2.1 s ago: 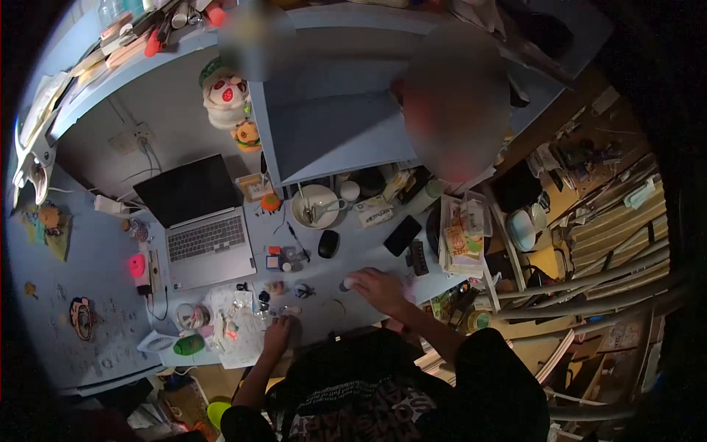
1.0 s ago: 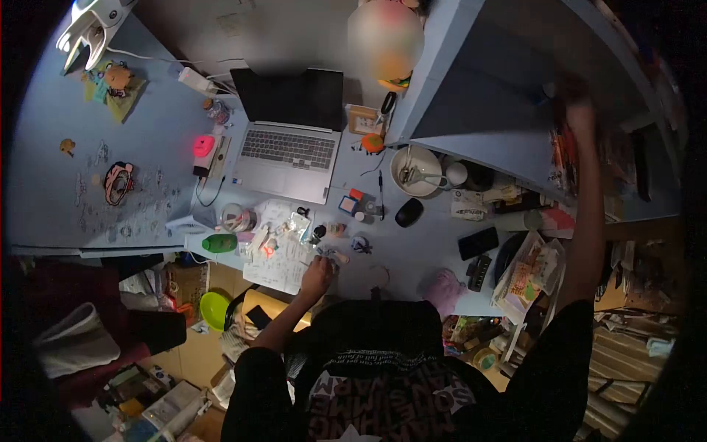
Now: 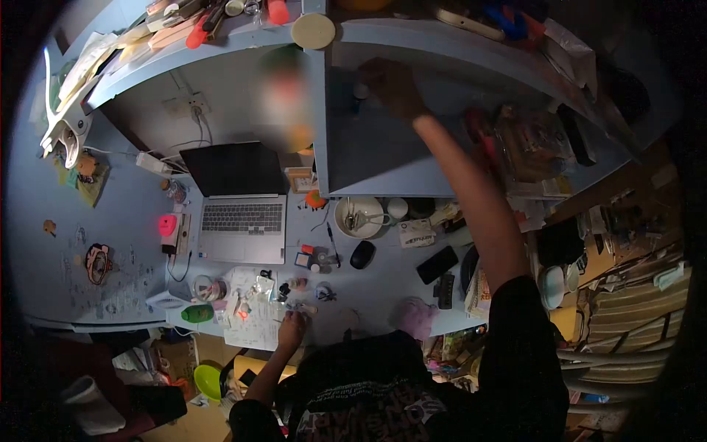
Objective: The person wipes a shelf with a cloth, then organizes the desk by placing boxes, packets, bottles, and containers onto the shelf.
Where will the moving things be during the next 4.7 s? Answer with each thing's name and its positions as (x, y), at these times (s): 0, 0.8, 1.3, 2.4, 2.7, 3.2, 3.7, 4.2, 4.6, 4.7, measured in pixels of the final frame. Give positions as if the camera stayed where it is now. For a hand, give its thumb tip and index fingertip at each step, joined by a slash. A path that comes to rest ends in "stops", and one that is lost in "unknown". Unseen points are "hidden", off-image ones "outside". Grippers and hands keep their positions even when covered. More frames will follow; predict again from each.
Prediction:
small white and blue bottle: (359, 97) (338, 95) (387, 96) hidden hidden hidden (430, 107) (438, 113) (423, 103) (426, 104)
clear round plastic jar: (208, 288) (208, 288) (208, 288) (208, 288) (209, 288) (191, 298) (438, 180) (369, 103) (364, 94) (359, 96)
left hand: (303, 322)/(299, 317) (306, 321)/(299, 318) (305, 321)/(298, 317) (217, 303)/(196, 292) (216, 287)/(200, 271) (197, 313)/(155, 271) (436, 210)/(467, 156) (395, 85)/(381, 77) (390, 127)/(398, 107) (379, 125)/(387, 103)
right hand: (365, 82)/(361, 75) (342, 81)/(337, 71) (394, 75)/(389, 69) (346, 301)/(338, 292) (330, 306)/(324, 296) (396, 83)/(408, 72) (434, 84)/(425, 83) (437, 100)/(440, 99) (422, 97)/(426, 87) (422, 98)/(425, 90)

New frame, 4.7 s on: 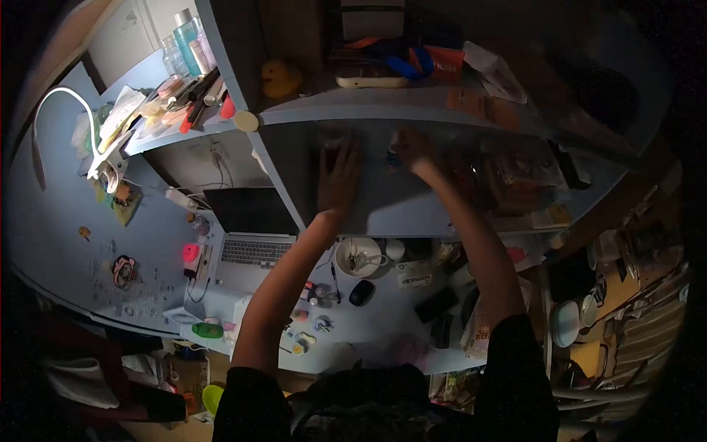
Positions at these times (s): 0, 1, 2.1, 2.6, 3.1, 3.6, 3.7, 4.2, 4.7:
green bottle: (208, 329) (208, 329) (206, 329) (212, 333) (301, 365) (448, 184) (439, 173) (431, 165) (442, 147)
left hand: (353, 174)/(359, 154) (355, 265)/(356, 247) (199, 331)/(191, 328) (201, 340)/(195, 329) (292, 376)/(298, 358) (317, 360)/(319, 345) (315, 361)/(317, 344) (297, 355)/(299, 341) (290, 352)/(290, 337)
right hand: (391, 145)/(396, 138) (394, 138)/(399, 128) (315, 346)/(316, 341) (269, 352)/(271, 325) (299, 378)/(304, 355) (440, 174)/(467, 169) (429, 163)/(451, 165) (416, 172)/(438, 163) (428, 148)/(447, 134)

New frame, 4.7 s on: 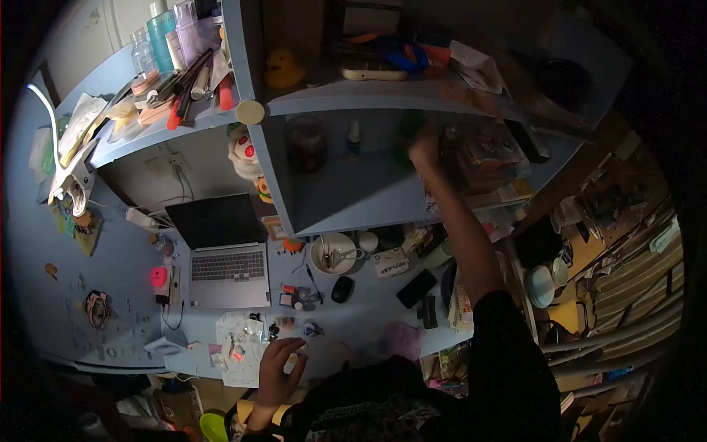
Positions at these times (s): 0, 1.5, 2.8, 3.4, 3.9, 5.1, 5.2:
clear round plastic jar: (307, 147) hidden hidden hidden (314, 158) (412, 164) (412, 164)
left hand: (305, 359)/(302, 344) (276, 358)/(264, 345) (294, 296)/(285, 295) (290, 297)/(284, 288) (290, 306)/(285, 288) (284, 303)/(281, 294) (282, 304)/(279, 295)
right hand: (398, 138)/(414, 124) (345, 348)/(345, 341) (293, 289)/(290, 283) (289, 299)/(287, 287) (300, 155)/(314, 127) (393, 165)/(439, 145) (392, 169)/(438, 149)

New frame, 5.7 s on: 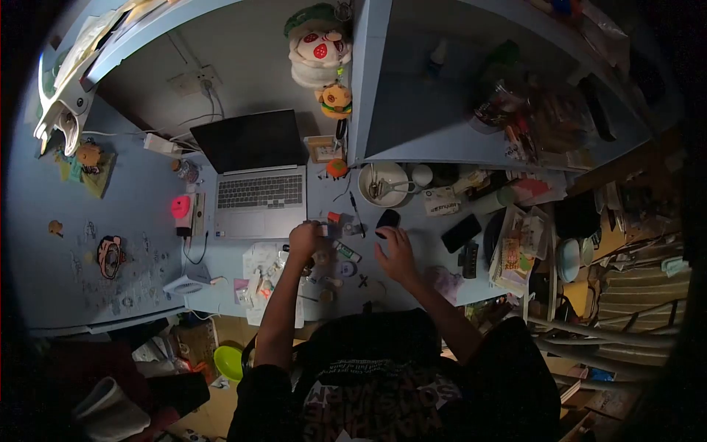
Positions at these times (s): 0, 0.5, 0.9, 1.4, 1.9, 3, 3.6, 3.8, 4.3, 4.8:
small blue box with pink top: (320, 231) (313, 230) (345, 252) (411, 269) (415, 282) (389, 304) (393, 293) (398, 288) (390, 302) (401, 303)
pink-purple cloth: (444, 283) (444, 283) (444, 283) (444, 283) (444, 283) (426, 297) (433, 296) (439, 308) (428, 308) (458, 287)
left hand: (319, 237)/(317, 227) (307, 244)/(301, 224) (342, 269)/(343, 234) (411, 289)/(414, 244) (424, 299)/(427, 255) (398, 311)/(402, 286) (405, 305)/(404, 277) (399, 302)/(397, 274) (401, 315)/(402, 288) (403, 318)/(406, 290)
right hand: (377, 246)/(380, 230) (339, 255)/(341, 235) (367, 266)/(350, 248) (423, 288)/(413, 259) (417, 298)/(417, 268) (431, 313)/(430, 285) (436, 310)/(438, 289) (443, 323)/(438, 303) (437, 312)/(428, 297) (457, 295)/(451, 273)

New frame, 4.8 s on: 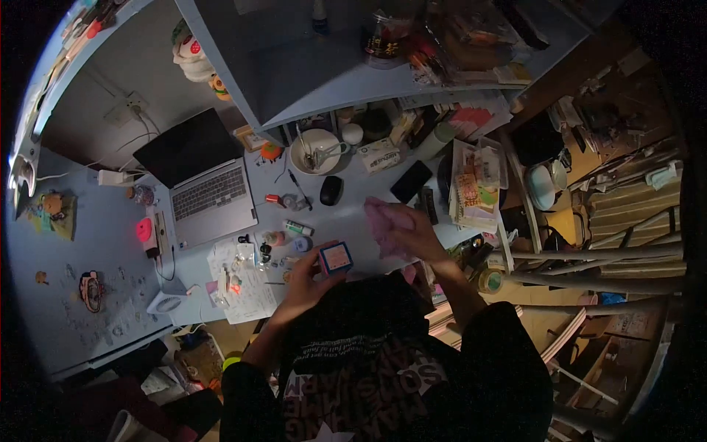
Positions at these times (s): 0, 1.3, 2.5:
small blue box with pink top: (336, 259) (329, 218) (256, 34)
pink-purple cloth: (389, 228) (393, 249) (393, 249)
left hand: (343, 274)/(336, 244) (343, 238)/(326, 201) (298, 168)/(309, 131)
right hand: (392, 237)/(378, 215) (343, 239)/(323, 202) (261, 38)/(265, 15)

